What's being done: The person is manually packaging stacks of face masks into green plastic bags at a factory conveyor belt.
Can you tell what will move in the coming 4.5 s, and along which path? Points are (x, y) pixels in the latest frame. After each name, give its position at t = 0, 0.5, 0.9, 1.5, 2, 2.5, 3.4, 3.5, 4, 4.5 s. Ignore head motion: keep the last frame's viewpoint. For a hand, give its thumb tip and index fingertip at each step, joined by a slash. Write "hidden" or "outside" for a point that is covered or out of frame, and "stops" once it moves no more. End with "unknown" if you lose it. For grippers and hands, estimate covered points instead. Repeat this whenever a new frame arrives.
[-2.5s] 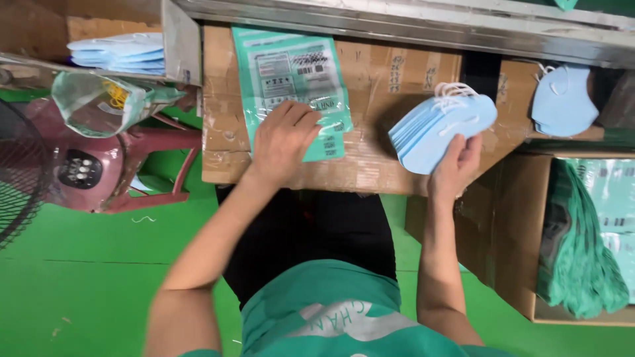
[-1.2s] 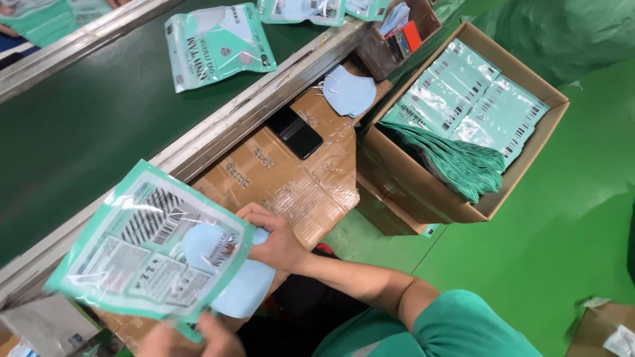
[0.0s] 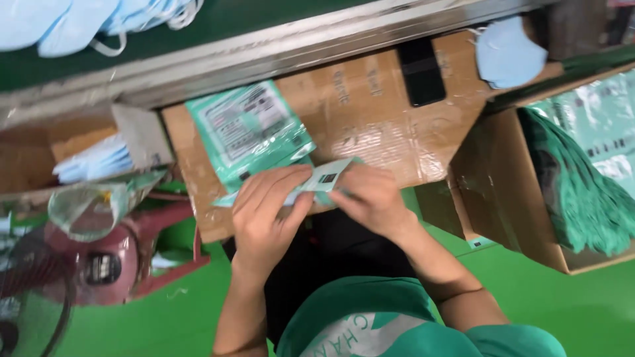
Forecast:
stack of blue face masks: hidden (321, 208) (324, 204) (319, 184) hidden hidden hidden hidden hidden hidden
green plastic mask bag: (303, 185) (335, 189) (343, 186) (347, 161) outside stops
stack of blue face masks: hidden hidden hidden hidden outside (384, 162) (385, 149) (383, 155) (382, 151) (376, 134)
left hand: (304, 189)/(294, 169) (273, 189)/(271, 182) (283, 187)/(281, 182) (293, 163)/(282, 151) outside (369, 180)/(396, 156) (389, 173)/(359, 121) (388, 172)/(351, 121) (382, 168)/(361, 125) (343, 171)/(320, 139)
right hand: (335, 186)/(341, 172) (366, 140)/(366, 141) (367, 139)/(368, 142) (336, 147)/(341, 139) (310, 123)/(303, 107) (377, 156)/(375, 132) (382, 171)/(408, 112) (380, 171)/(404, 114) (379, 170)/(403, 118) (393, 145)/(399, 127)

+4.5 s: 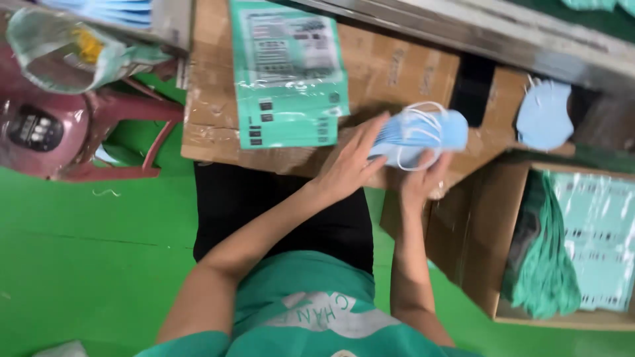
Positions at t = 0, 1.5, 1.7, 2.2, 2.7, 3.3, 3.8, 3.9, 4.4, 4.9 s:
stack of blue face masks: (422, 134) (353, 138) (349, 135) (340, 91) (350, 141) (347, 183) (359, 168) (359, 157) hidden hidden
green plastic mask bag: (290, 58) (343, 47) (321, 73) (318, 88) (355, 138) (374, 178) (384, 161) (378, 152) outside outside
stack of blue face masks: hidden outside outside outside outside outside outside outside outside (481, 129)
left hand: (378, 155)/(378, 112) (319, 132)/(297, 104) (322, 131)/(313, 104) (332, 148)/(324, 125) (346, 160)/(352, 134) (307, 146)/(309, 134) (349, 150)/(350, 142) (349, 134)/(354, 118) outside (421, 161)/(439, 85)
right hand: (425, 151)/(437, 136) (375, 125)/(383, 119) (359, 126)/(381, 113) (348, 145)/(346, 132) (369, 160)/(385, 138) (406, 146)/(406, 147) (379, 150)/(386, 147) (387, 135)/(394, 135) (407, 105)/(418, 81) (445, 135)/(475, 114)

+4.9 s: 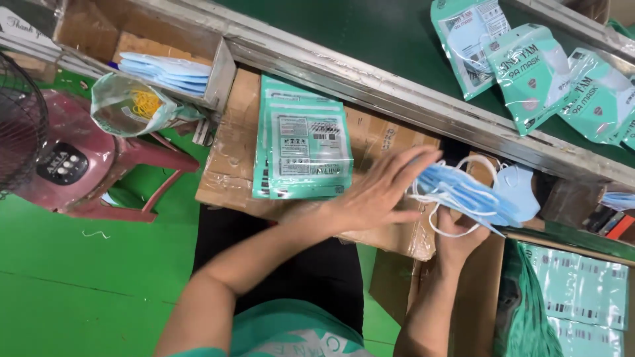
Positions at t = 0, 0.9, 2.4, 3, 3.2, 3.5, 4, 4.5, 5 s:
stack of blue face masks: (466, 195) (411, 196) (361, 198) (354, 155) (376, 139) (344, 176) (371, 204) (351, 238) (364, 222)
green plastic mask bag: (310, 151) (310, 151) (359, 131) (332, 132) (355, 140) (327, 164) (351, 198) (341, 230) (371, 213)
left hand: (418, 219)/(433, 158) (391, 207)/(385, 171) (332, 199)/(329, 189) (334, 187)/(334, 175) (353, 205)/(354, 195) (348, 229)/(350, 220) (343, 195)/(351, 183) (320, 205)/(321, 198) (355, 203)/(355, 193)
right hand: (435, 198)/(460, 182) (413, 205)/(421, 190) (374, 183)/(377, 178) (359, 192)/(354, 181) (372, 183)/(370, 173) (366, 196)/(378, 183) (392, 223)/(404, 203) (404, 206)/(405, 207) (388, 201)/(394, 201)

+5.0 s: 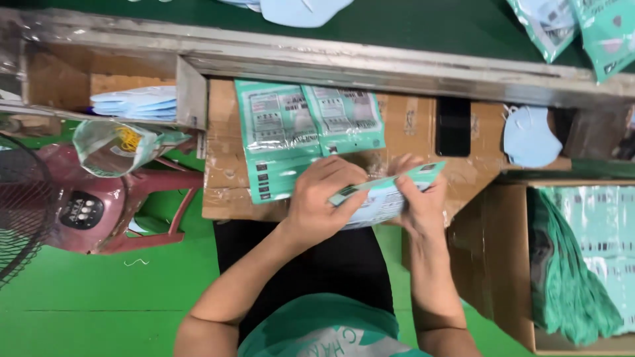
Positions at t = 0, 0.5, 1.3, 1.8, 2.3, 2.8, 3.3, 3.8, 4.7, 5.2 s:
stack of blue face masks: (379, 205) (567, 100) hidden hidden hidden hidden hidden hidden hidden hidden
green plastic mask bag: (385, 195) (564, 88) (540, 42) stops
stack of blue face masks: hidden hidden hidden hidden outside outside (380, 132) (409, 187) (411, 187) (407, 173)
green plastic mask bag: (345, 119) (345, 119) (351, 118) (274, 131) (284, 126) stops
left hand: (365, 188)/(363, 179) (304, 155)/(296, 127) (240, 156)/(221, 138) (221, 144)/(218, 134) outside (247, 18)/outside (366, 142)/(393, 125) (393, 203)/(401, 153) (402, 204)/(397, 156) (381, 193)/(367, 154)
right hand: (398, 179)/(405, 178) (590, 117)/(583, 113) (351, 150)/(351, 120) (291, 177)/(296, 135) (356, 152)/(358, 137) (366, 151)/(365, 143) (410, 167)/(455, 137) (398, 203)/(440, 158) (392, 204)/(441, 158) (413, 186)/(421, 172)

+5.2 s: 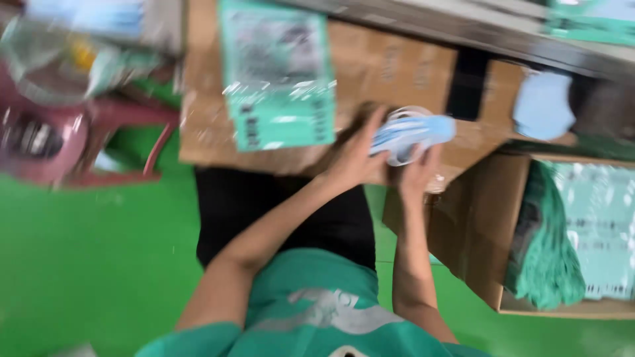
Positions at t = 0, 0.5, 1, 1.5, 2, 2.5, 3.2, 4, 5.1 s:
stack of blue face masks: (412, 134) (365, 126) (324, 145) (329, 150) (323, 119) (339, 147) (338, 187) (339, 189) hidden
green plastic mask bag: (278, 58) (267, 72) (301, 79) (309, 86) (297, 78) (330, 143) (341, 171) (341, 179) hidden
stack of blue face masks: hidden hidden outside outside outside outside outside outside (447, 92)
left hand: (382, 153)/(372, 109) (269, 119)/(273, 106) (304, 121)/(309, 109) (292, 138)/(273, 114) (300, 138)/(297, 123) (331, 162)/(336, 130) (298, 153)/(301, 137) (334, 174)/(333, 161) (389, 92)/(414, 56)
right hand: (416, 148)/(425, 134) (386, 125)/(395, 110) (331, 137)/(338, 130) (341, 140)/(353, 130) (334, 149)/(330, 136) (350, 168)/(368, 153) (399, 142)/(400, 143) (365, 171)/(363, 163) (457, 106)/(518, 79)

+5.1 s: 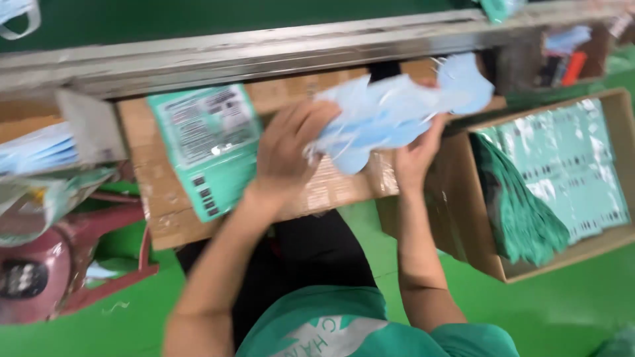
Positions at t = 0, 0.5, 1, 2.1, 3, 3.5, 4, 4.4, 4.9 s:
stack of blue face masks: (377, 117) (350, 165) (346, 167) (353, 155) (291, 180) (314, 178) (264, 166) (262, 144) (280, 197)
green plastic mask bag: (206, 134) (206, 134) (206, 134) (206, 134) (199, 162) (242, 140) (189, 162) (265, 149) (280, 214)
left hand: (322, 135)/(329, 104) (346, 177)/(326, 130) (351, 184)/(320, 132) (286, 195)/(278, 170) (224, 182)/(221, 178) (221, 204)/(188, 188) (240, 191)/(229, 182) (317, 235)/(319, 225) (252, 227)/(248, 219)
right hand: (386, 127)/(425, 94) (355, 181)/(395, 124) (347, 179)/(386, 127) (363, 164)/(364, 149) (276, 179)/(277, 171) (298, 171)/(302, 167) (280, 191)/(273, 181) (296, 187)/(295, 176) (326, 188)/(339, 164)

